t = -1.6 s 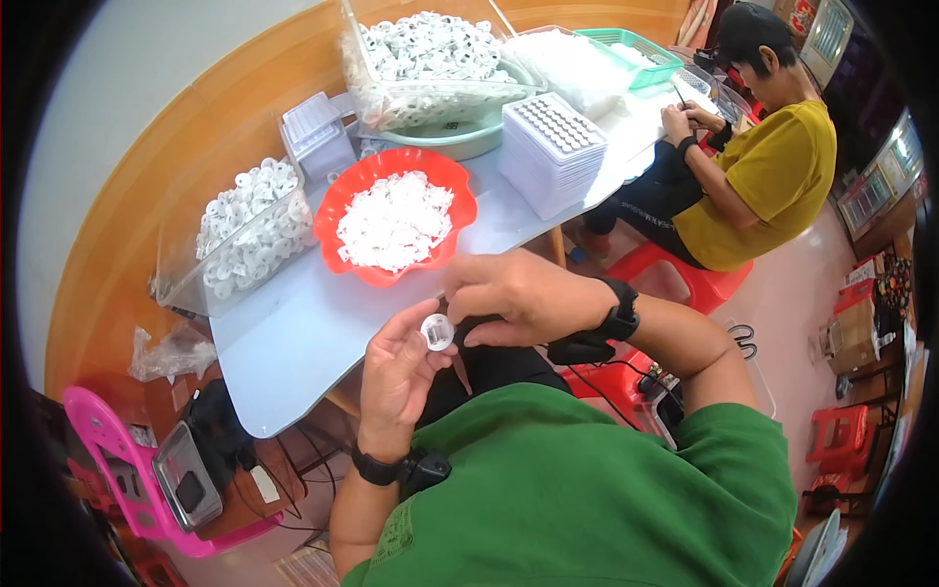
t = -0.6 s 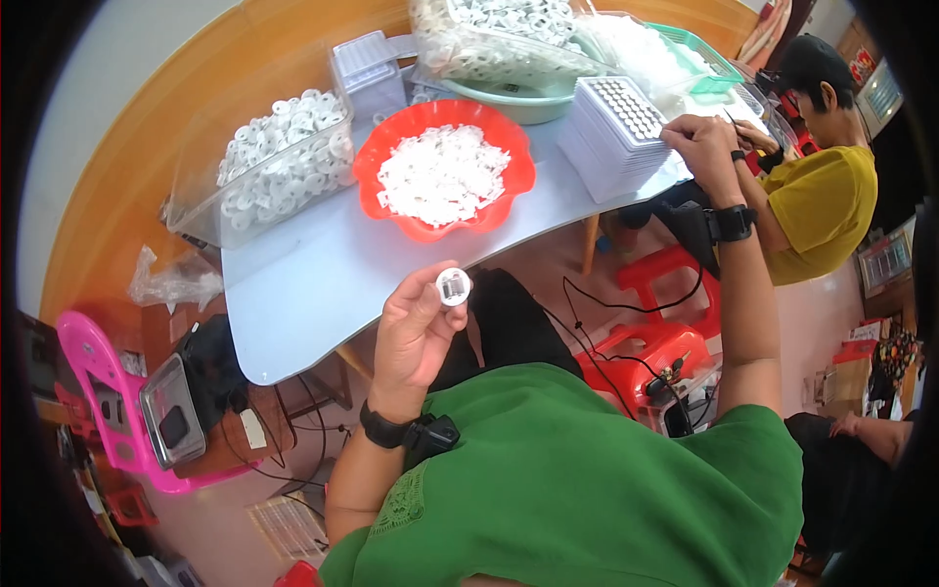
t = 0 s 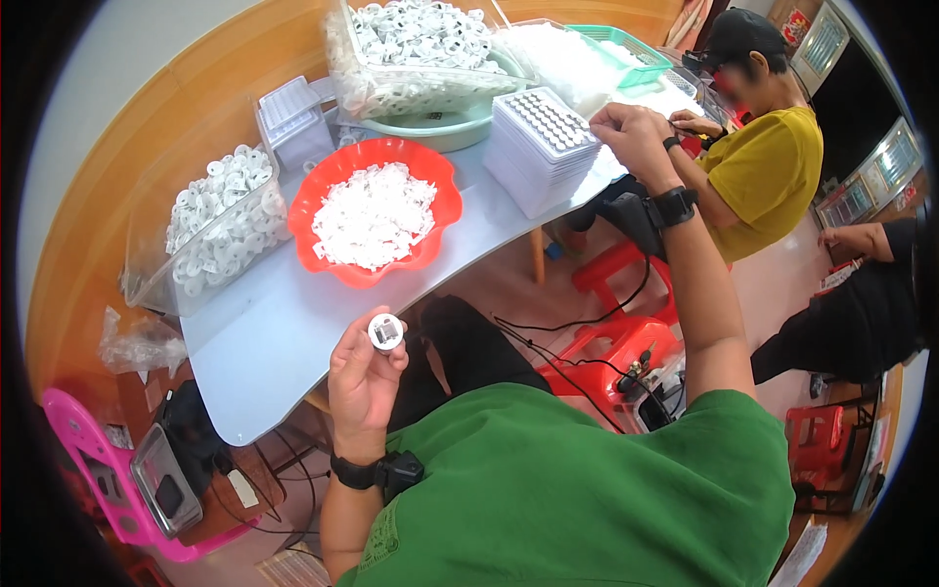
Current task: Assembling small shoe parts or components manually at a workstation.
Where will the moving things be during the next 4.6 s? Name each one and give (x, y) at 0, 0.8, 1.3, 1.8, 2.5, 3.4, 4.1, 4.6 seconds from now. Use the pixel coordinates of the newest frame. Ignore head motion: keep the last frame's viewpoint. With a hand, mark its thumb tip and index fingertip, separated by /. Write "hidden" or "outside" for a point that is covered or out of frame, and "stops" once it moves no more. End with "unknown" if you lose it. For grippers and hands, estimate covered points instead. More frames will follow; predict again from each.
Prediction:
round white plastic housing: (386, 332) (394, 332) (417, 330) (420, 339) (413, 340) (411, 333) (420, 340) (424, 343)
silver button cell battery: hidden hidden (475, 284) (423, 338) hidden hidden hidden hidden
silver button cell battery: hidden hidden hidden hidden hidden (597, 109) (421, 336) (425, 343)
left hand: (361, 334)/(381, 308) (372, 334)/(387, 309) (393, 328)/(413, 308) (406, 340)/(418, 323) (395, 341)/(407, 325) (391, 332)/(405, 316) (398, 340)/(415, 325) (410, 342)/(422, 327)
right hand: (596, 131)/(594, 131) (589, 131)/(592, 131) (492, 283)/(497, 278) (437, 334)/(445, 333) (470, 279)/(468, 265) (602, 109)/(605, 107) (441, 338)/(453, 338) (445, 345)/(458, 341)

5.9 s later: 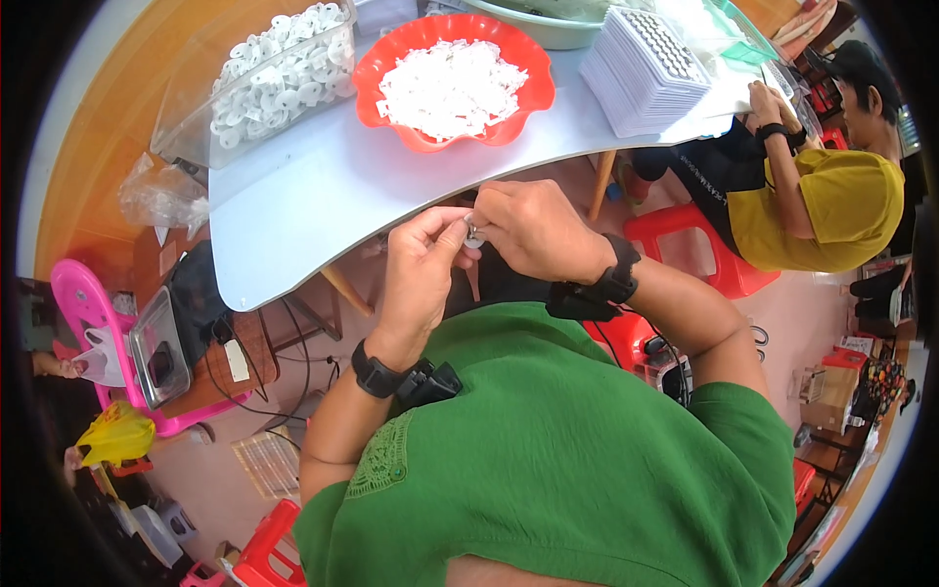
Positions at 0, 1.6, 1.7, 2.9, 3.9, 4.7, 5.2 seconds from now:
round white plastic housing: (472, 233) (439, 209) (438, 209) (438, 218) (399, 212) (422, 208) (436, 215)
small white plastic cover: hidden hidden hidden hidden hidden (460, 144) (456, 183)
left hand: (464, 221)/(476, 211) (429, 219)/(439, 203) (435, 221)/(441, 205) (441, 227)/(442, 211) (380, 209)/(400, 195) (394, 203)/(420, 188) (407, 211)/(432, 193)
right hand: (489, 232)/(498, 225) (456, 230)/(458, 223) (459, 232)/(460, 224) (462, 236)/(459, 229) (435, 91)/(428, 81) (475, 143)/(466, 146) (473, 179)/(464, 184)

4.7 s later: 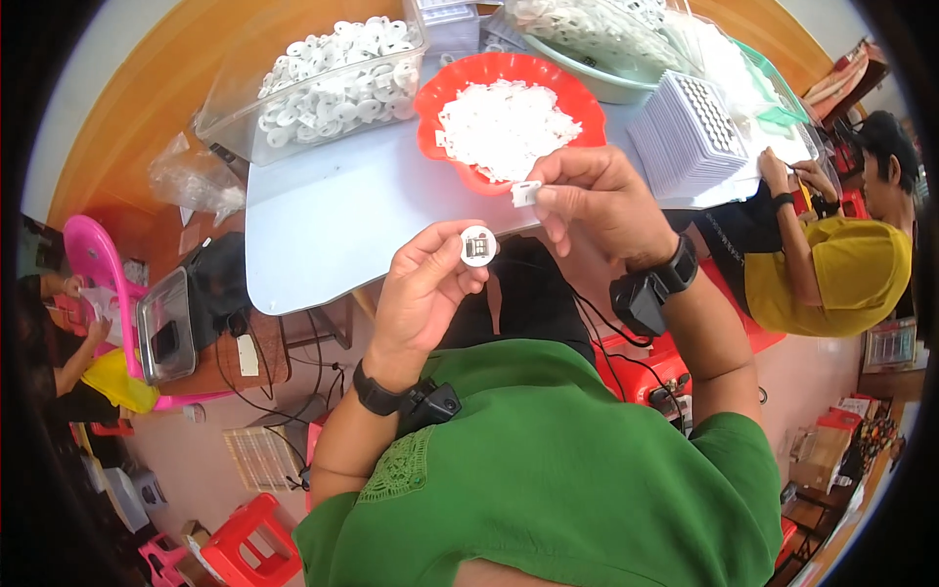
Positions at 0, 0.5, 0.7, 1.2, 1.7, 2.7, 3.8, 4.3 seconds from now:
round white plastic housing: (477, 247) (490, 255) (493, 258) (494, 265) (493, 262) (480, 271) (553, 89) hidden
small white plastic cover: (525, 194) (519, 231) (515, 248) (497, 263) (496, 261) (483, 266) hidden hidden
left hand: (452, 238)/(477, 226) (464, 248)/(489, 233) (463, 250)/(486, 238) (469, 258)/(488, 245) (472, 260)/(488, 242) (478, 274)/(484, 248) (454, 247)/(459, 229) (439, 238)/(450, 228)
right hand: (540, 195)/(531, 196) (535, 230)/(525, 233) (527, 245)/(521, 244) (517, 268)/(511, 261) (513, 264)/(521, 254) (493, 278)/(516, 275) (567, 100)/(560, 92) outside

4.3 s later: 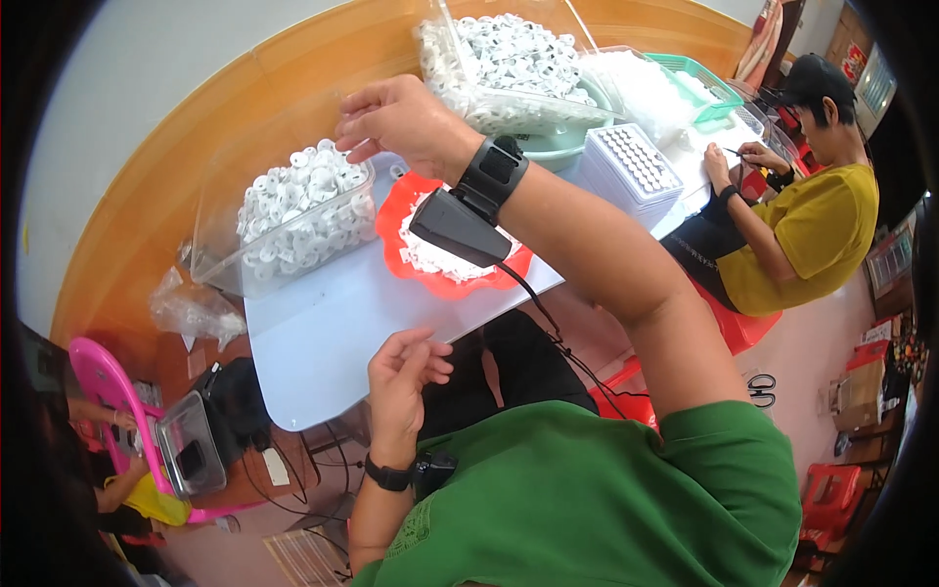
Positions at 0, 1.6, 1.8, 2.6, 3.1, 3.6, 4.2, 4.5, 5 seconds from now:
round white plastic housing: hidden (505, 195) (487, 358) (488, 352) (486, 347) (491, 347) (501, 361) (503, 365) (506, 368)
left hand: (421, 344)/(429, 333) (425, 339)/(440, 328) (456, 342)/(485, 319) (473, 352)/(488, 333) (470, 349)/(484, 328) (472, 348)/(489, 326) (486, 364)/(500, 344) (492, 368)/(503, 350) (495, 368)/(507, 351)
right hand: (353, 120)/(351, 114) (517, 188)/(525, 188) (496, 363)/(505, 348) (687, 160)/(683, 155) (656, 152)/(650, 146) (689, 169)/(687, 167) (516, 364)/(530, 362) (521, 367)/(527, 362) (524, 362)/(536, 349)

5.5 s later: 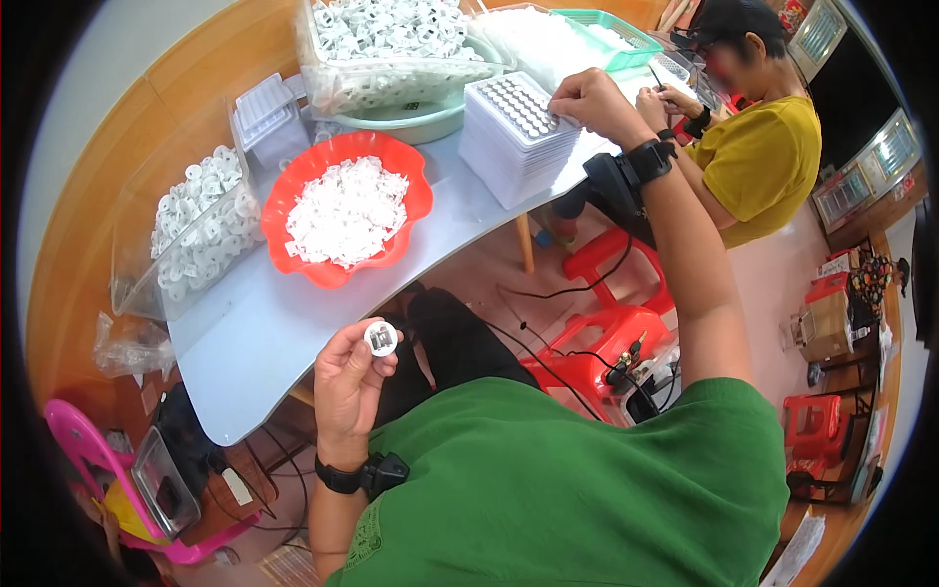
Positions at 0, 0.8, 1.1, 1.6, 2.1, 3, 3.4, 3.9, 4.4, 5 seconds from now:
round white plastic housing: (397, 346) (388, 338) (388, 344) (396, 351) (396, 340) (376, 347) (382, 348) (379, 343) (351, 335) (342, 332)
silver button cell battery: hidden (411, 324) (389, 340) hidden hidden hidden hidden hidden hidden hidden
right hand: (556, 100)/(558, 103) (427, 322)/(425, 313) (407, 341)/(400, 335) (405, 346)/(404, 343) (407, 333)/(411, 328) (396, 351)/(397, 346) (402, 355)/(393, 352) (397, 350)/(395, 346) (377, 218)/(368, 215) (370, 211)/(371, 206)

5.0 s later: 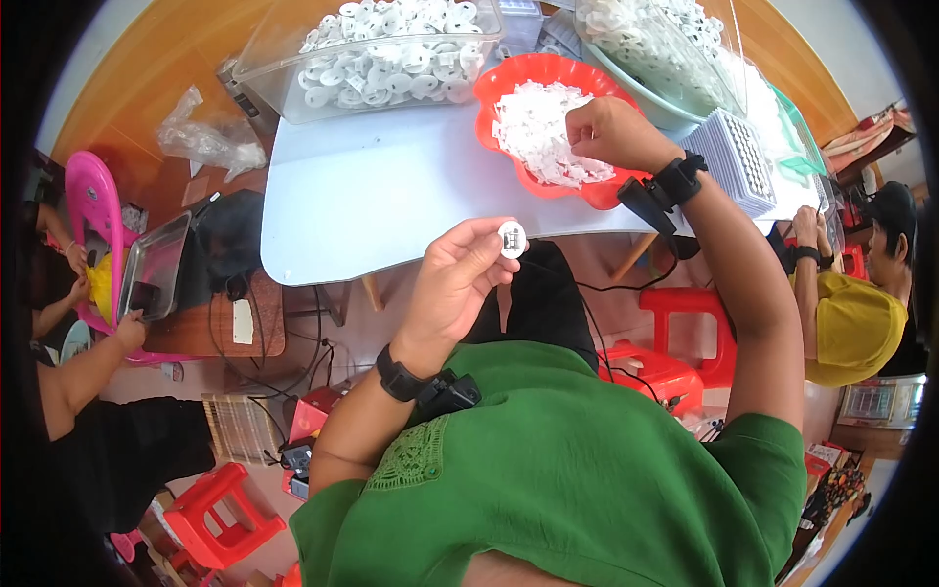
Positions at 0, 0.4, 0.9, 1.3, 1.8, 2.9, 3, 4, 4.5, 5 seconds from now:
round white plastic housing: (511, 239) (517, 246) (528, 245) (540, 245) (530, 253) (537, 269) (536, 269) (541, 267) (542, 272) (536, 275)
small white plastic cover: hidden hidden hidden (629, 169) (591, 235) (564, 269) (563, 269) (545, 266) (547, 269) (538, 271)
left hand: (490, 236)/(509, 223) (497, 242)/(514, 226) (509, 243)/(524, 226) (522, 246)/(537, 226) (508, 251)/(531, 231) (512, 266)/(538, 248) (513, 266)/(538, 248) (521, 263)/(543, 247) (522, 266)/(544, 251) (532, 277)/(548, 257)
right hand: (580, 147)/(585, 143) (592, 142)/(595, 140) (618, 115)/(609, 116) (625, 175)/(621, 164) (599, 247)/(595, 219) (572, 275)/(571, 266) (570, 276)/(568, 267) (552, 273)/(553, 266) (554, 275)/(559, 266) (545, 279)/(558, 274)

